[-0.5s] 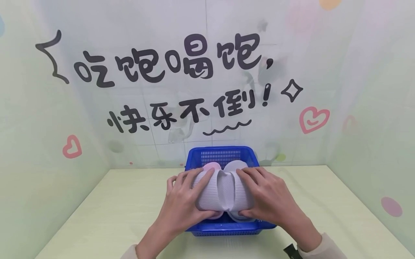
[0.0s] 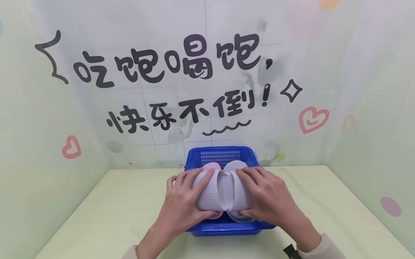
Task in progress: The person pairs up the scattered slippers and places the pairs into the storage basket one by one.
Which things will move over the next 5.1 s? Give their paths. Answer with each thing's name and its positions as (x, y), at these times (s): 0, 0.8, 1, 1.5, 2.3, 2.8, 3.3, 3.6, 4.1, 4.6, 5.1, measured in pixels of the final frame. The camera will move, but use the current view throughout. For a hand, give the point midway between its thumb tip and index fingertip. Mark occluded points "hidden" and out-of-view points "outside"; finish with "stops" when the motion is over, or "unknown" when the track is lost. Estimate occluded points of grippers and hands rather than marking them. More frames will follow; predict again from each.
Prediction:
pair of lavender slippers: (224, 190) (225, 192) (225, 192) (225, 192) (225, 192) (225, 192) (225, 186) (226, 182) (229, 178) (223, 178) hidden
left hand: (211, 192) (212, 194) (212, 194) (212, 195) (212, 194) (213, 193) (207, 187) (202, 183) (185, 173) (187, 184) unknown
right hand: (232, 192) (231, 193) (231, 193) (230, 193) (229, 194) (227, 201) (230, 196) (231, 192) (237, 189) (234, 178) unknown

